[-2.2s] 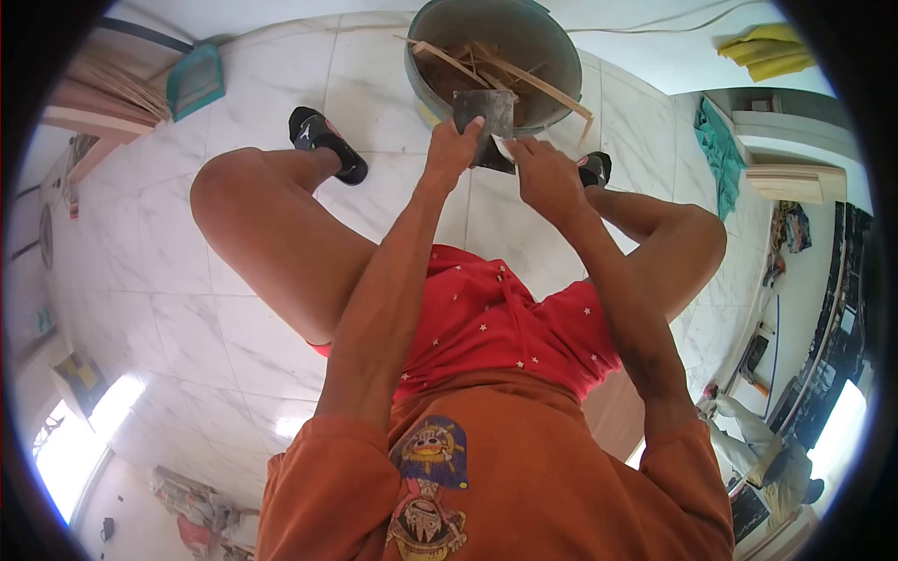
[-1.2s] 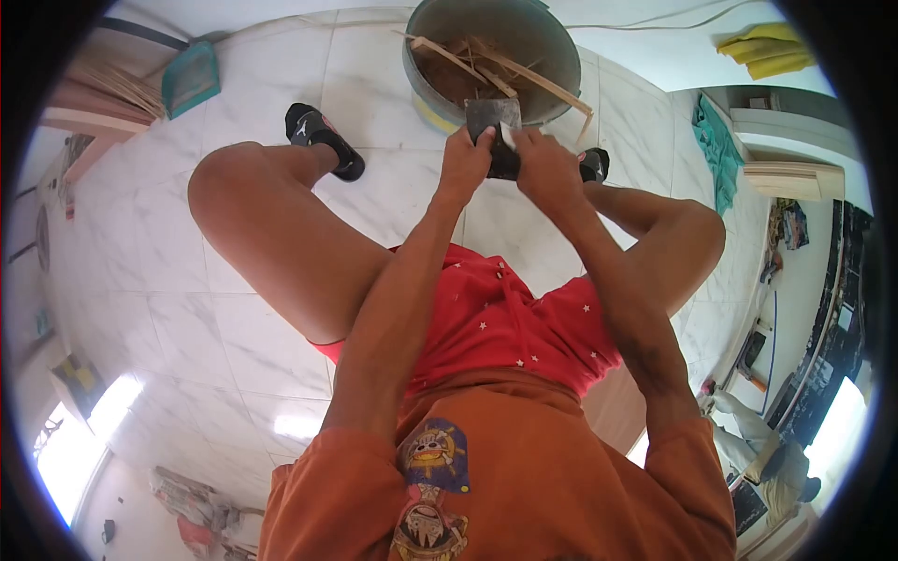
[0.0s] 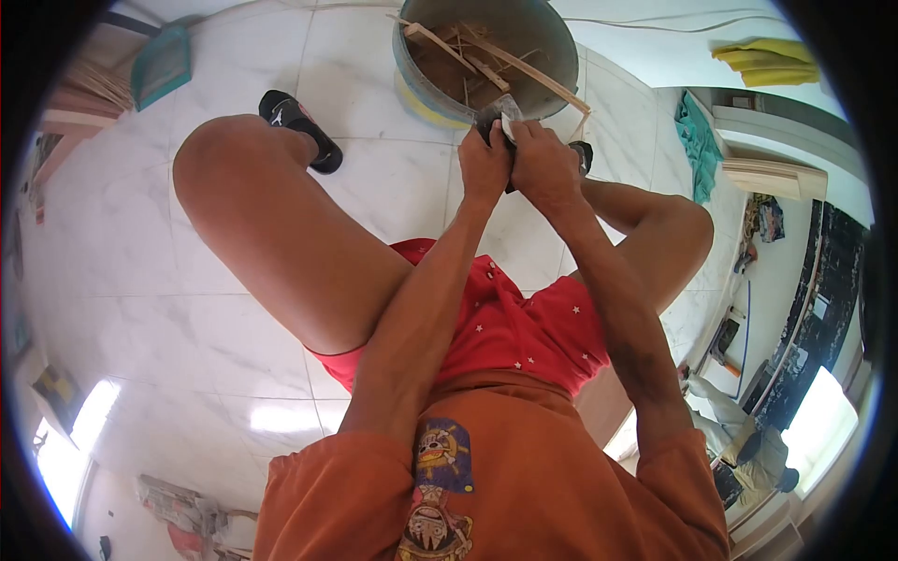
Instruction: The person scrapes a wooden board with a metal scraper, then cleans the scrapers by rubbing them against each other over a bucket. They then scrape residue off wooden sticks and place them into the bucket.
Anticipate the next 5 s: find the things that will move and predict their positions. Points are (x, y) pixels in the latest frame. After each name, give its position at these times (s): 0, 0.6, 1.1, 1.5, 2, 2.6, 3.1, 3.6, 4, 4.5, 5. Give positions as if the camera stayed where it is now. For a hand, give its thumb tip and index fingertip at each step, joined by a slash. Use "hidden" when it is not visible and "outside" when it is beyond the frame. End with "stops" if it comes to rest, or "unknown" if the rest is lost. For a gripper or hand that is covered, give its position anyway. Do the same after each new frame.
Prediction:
dark metal scraper blade: (498, 126) (498, 127) (505, 133) (504, 130) (509, 131) (512, 132) (526, 149) stops
white putty-crusted scraper blade: (511, 132) (508, 125) (515, 120) (513, 116) (520, 117) (522, 112) (540, 118) (530, 131) (529, 132) (525, 120) (527, 118)
left hand: (500, 122)/(500, 129) (499, 126)/(500, 125) (503, 131)/(503, 130) (504, 126)/(504, 128) (507, 129)/(507, 128) (509, 133)/(507, 132) (506, 127)/(510, 131) (509, 133)/(512, 135) (507, 128)/(510, 134) (512, 130)/(515, 133) (515, 133)/(517, 137)
right hand: (517, 149)/(516, 134) (501, 141)/(516, 139) (506, 132)/(521, 131) (509, 133)/(519, 125) (517, 138)/(525, 126) (519, 135)/(528, 125) (543, 119)/(538, 104) (542, 152)/(533, 133) (542, 155)/(533, 130) (539, 142)/(531, 124) (536, 140)/(533, 127)

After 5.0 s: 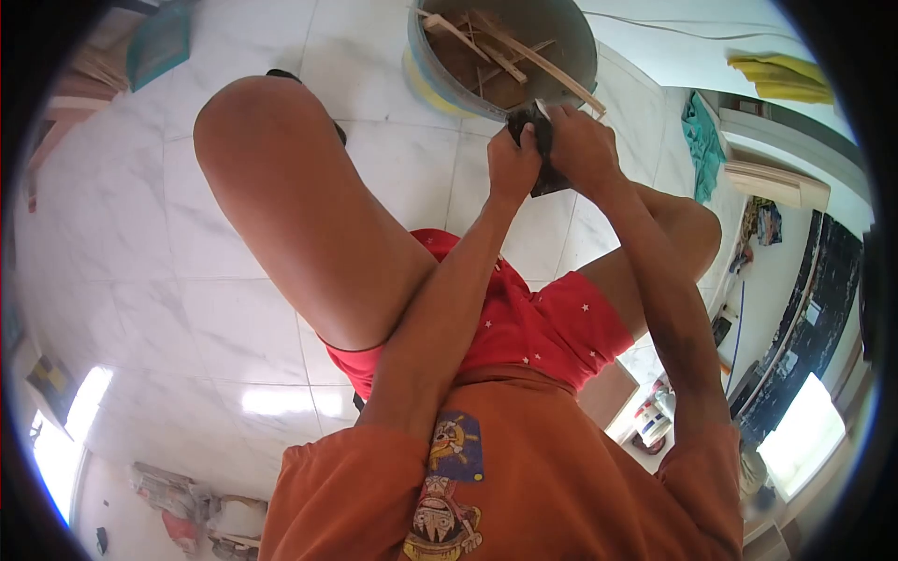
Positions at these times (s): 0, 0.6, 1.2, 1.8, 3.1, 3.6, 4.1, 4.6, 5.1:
dark metal scraper blade: (539, 142) (539, 142) (534, 150) (532, 156) (540, 152) (545, 138) (540, 76) (522, 85) (526, 110)
white putty-crusted scraper blade: (546, 112) (544, 112) (543, 125) (540, 132) (562, 106) (609, 124) (608, 113) stops
left hand: (532, 126)/(533, 130) (531, 129)/(533, 130) (526, 125)/(530, 127) (522, 125)/(524, 125) (530, 122)/(528, 125) (542, 116)/(530, 112) (532, 77)/(522, 53) (528, 71)/(496, 48) (563, 84)/(497, 75)
right hand: (554, 136)/(551, 122) (551, 134)/(550, 119) (557, 150)/(551, 132) (552, 158)/(544, 138) (568, 107)/(569, 99) (610, 103)/(608, 104) (617, 94)/(608, 95) (614, 94)/(606, 89) (613, 97)/(602, 86)

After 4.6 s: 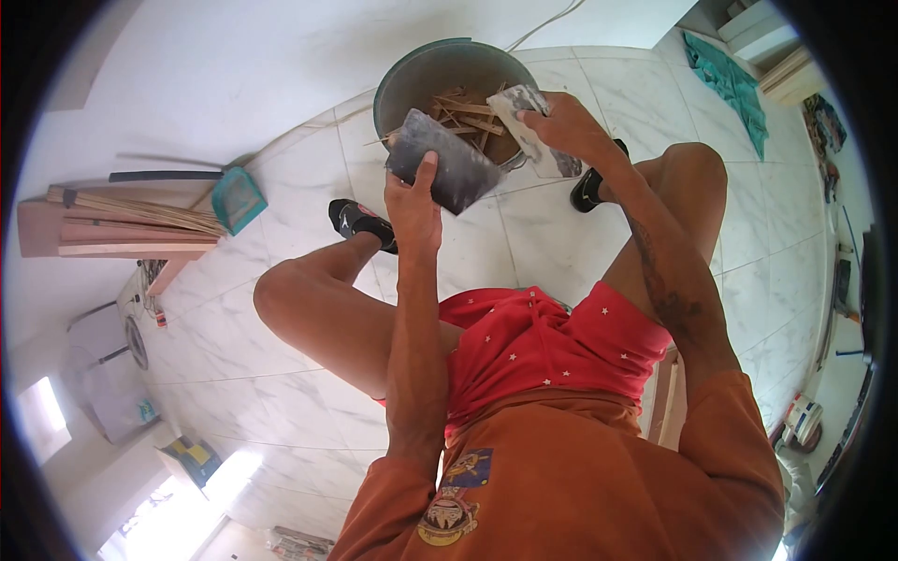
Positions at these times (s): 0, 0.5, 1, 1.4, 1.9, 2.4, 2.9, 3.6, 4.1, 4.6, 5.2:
dark metal scraper blade: (445, 163) (462, 178) (476, 169) (471, 158) (477, 170) (477, 180) (477, 171) (470, 165) stops
white putty-crusted scraper blade: (535, 132) (533, 135) (533, 135) (537, 131) (533, 133) (494, 174) (494, 197) (494, 191) (501, 189) (498, 182) (506, 187)
left hand: (431, 156)/(418, 146) (459, 148)/(440, 159) (445, 167)/(447, 149) (452, 175)/(458, 170) (459, 181)/(470, 199) (467, 182)/(481, 194) (463, 175)/(492, 197) (464, 177)/(490, 184) stops
right hand: (522, 115)/(530, 110) (520, 119)/(520, 112) (519, 115)/(528, 114) (527, 110)/(538, 115) (523, 117)/(530, 110) (516, 176)/(493, 165) (515, 208)/(495, 190) (510, 203)/(491, 183) (511, 203)/(496, 186) (501, 194)/(497, 180) (507, 192)/(499, 178)

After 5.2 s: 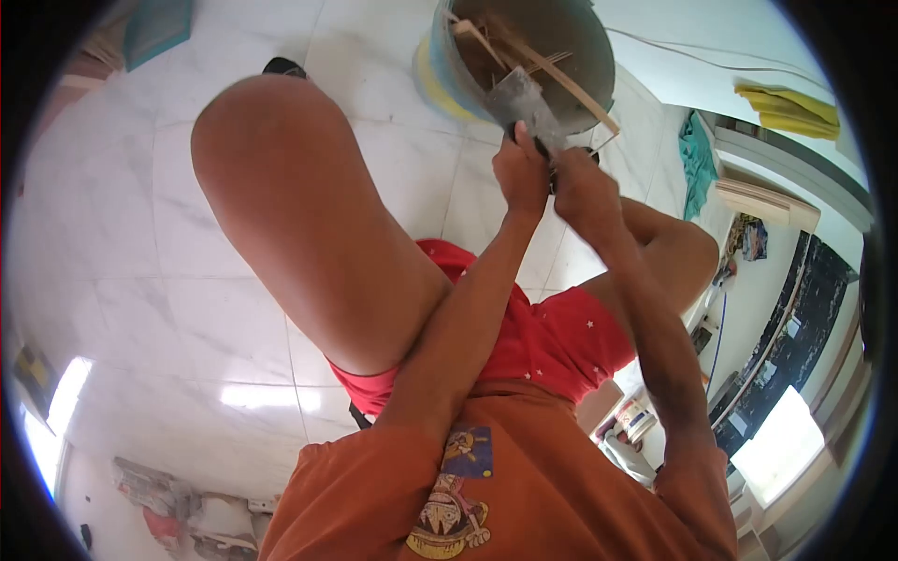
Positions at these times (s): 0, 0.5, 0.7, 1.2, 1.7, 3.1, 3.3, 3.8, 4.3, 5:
white putty-crusted scraper blade: (556, 158) (568, 141) (574, 162) (559, 150) (559, 163) (546, 153) (548, 159) (551, 137) (563, 131) (565, 148)
right hand: (555, 163)/(553, 145) (566, 143)/(565, 135) (570, 166)/(566, 152) (560, 158)/(555, 142) (563, 166)/(558, 153) (561, 172)/(552, 142) (559, 181)/(552, 151) (565, 161)/(559, 140) (567, 148)/(563, 132) (568, 165)/(561, 145)

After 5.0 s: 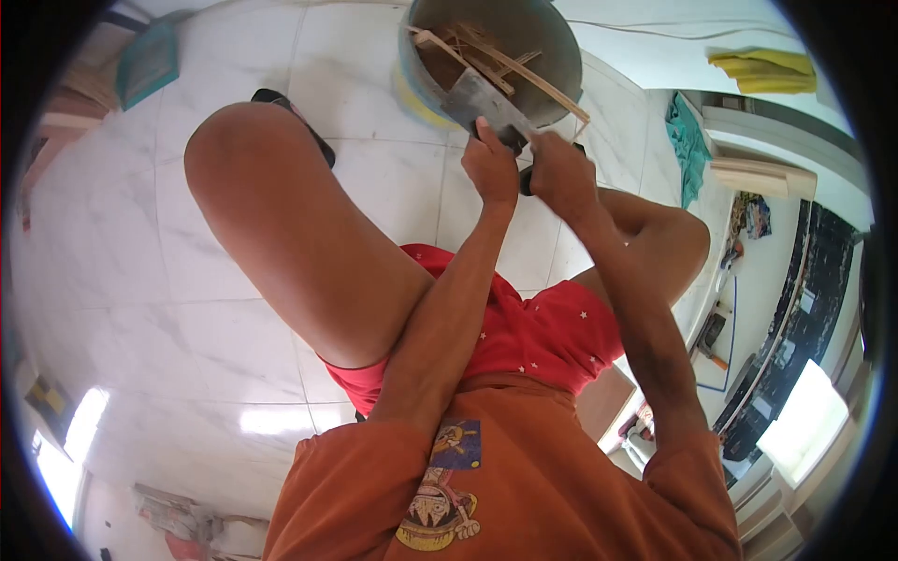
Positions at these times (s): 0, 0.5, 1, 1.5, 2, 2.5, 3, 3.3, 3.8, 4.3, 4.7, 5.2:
dark metal scraper blade: (487, 111) (491, 114) (501, 114) (502, 118) (506, 124) (504, 121) (504, 123) (506, 122) (506, 127) (507, 137) stops
white putty-crusted scraper blade: (535, 142) (547, 139) (557, 133) (517, 137) (547, 140) (528, 142) (528, 154) (529, 145) (531, 124) (529, 142) stops
left hand: (481, 114)/(501, 131) (486, 118)/(497, 135) (490, 110)/(505, 134) (494, 117)/(502, 131) (492, 123)/(497, 129) (495, 120)/(501, 133) (494, 124)/(490, 133) (495, 121)/(498, 132) (498, 124)/(507, 132) (499, 129)/(496, 128) stops
right hand: (540, 158)/(531, 140) (558, 146)/(550, 130) (558, 137)/(550, 122) (531, 159)/(520, 135) (556, 152)/(547, 135) (541, 162)/(529, 140) (543, 178)/(532, 157) (544, 165)/(530, 143) (542, 144)/(533, 128) (543, 162)/(532, 141) (541, 159)/(532, 140) (529, 150)/(527, 134)

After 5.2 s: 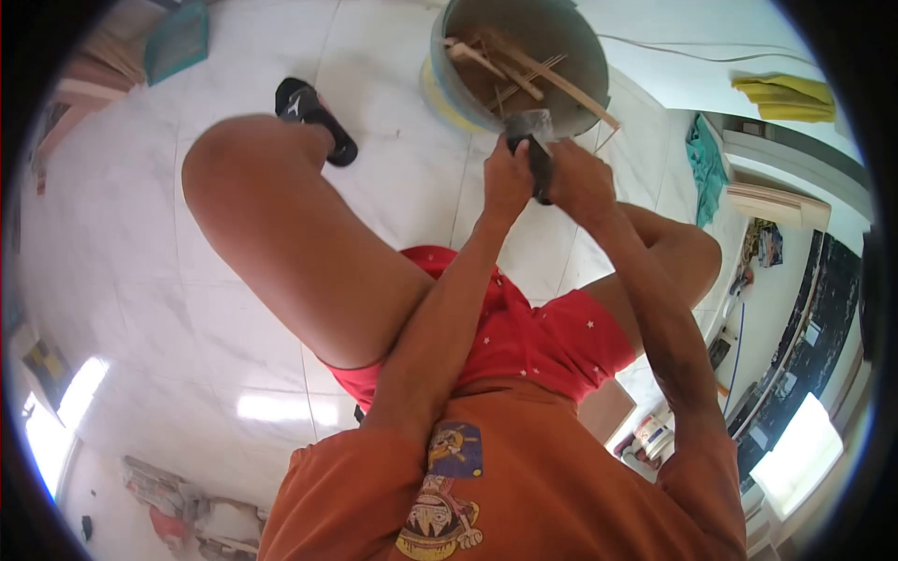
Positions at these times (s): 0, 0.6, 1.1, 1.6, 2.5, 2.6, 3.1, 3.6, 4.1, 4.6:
dark metal scraper blade: (532, 146) (537, 146) (553, 158) (543, 145) (552, 151) (550, 154) (555, 167) (552, 154) (549, 152) (559, 164)
white putty-crusted scraper blade: (546, 147) (554, 143) (576, 135) (555, 149) (558, 127) (556, 132) (570, 147) (561, 150) (556, 155) (565, 142)
left hand: (524, 140)/(519, 131) (528, 146)/(523, 141) (535, 142)/(542, 154) (538, 144)/(545, 157) (548, 154)/(552, 165) (547, 146)/(552, 158) stops
right hand: (551, 159)/(550, 142) (553, 153)/(554, 143) (570, 136)/(567, 125) (545, 159)/(555, 153) (554, 145)/(562, 134) (555, 145)/(563, 137) (566, 152)/(565, 139) (552, 158)/(558, 146) (551, 165)/(555, 149) (571, 157)/(566, 141)

